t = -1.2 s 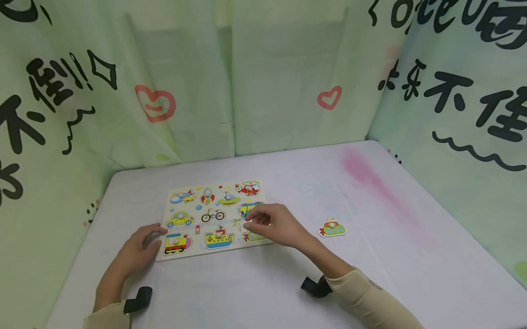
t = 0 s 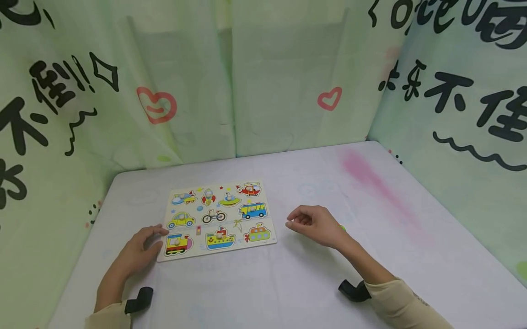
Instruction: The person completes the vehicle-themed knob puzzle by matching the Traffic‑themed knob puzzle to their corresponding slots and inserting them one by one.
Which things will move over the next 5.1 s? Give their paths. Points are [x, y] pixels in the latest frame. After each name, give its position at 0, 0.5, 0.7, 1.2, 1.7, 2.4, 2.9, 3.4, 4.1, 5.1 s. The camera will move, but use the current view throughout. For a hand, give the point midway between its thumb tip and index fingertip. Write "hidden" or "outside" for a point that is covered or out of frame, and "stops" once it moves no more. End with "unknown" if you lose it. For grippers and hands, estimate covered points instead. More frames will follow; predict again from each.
submarine puzzle piece: [333, 229] [333, 229] [333, 229] [333, 229] [332, 229] [332, 229] [323, 227] [305, 224] [280, 225] [257, 233]
right hand: [294, 223] [318, 223] [326, 224] [333, 225] [337, 226] [337, 226] [329, 224] [312, 222] [287, 223] [266, 230]

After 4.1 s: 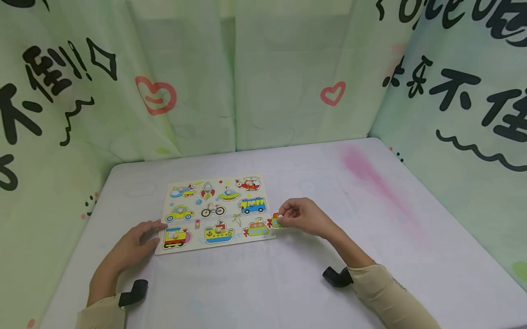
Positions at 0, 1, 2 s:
submarine puzzle piece: [280, 221] [257, 229] [257, 229]
right hand: [287, 219] [265, 226] [264, 227]

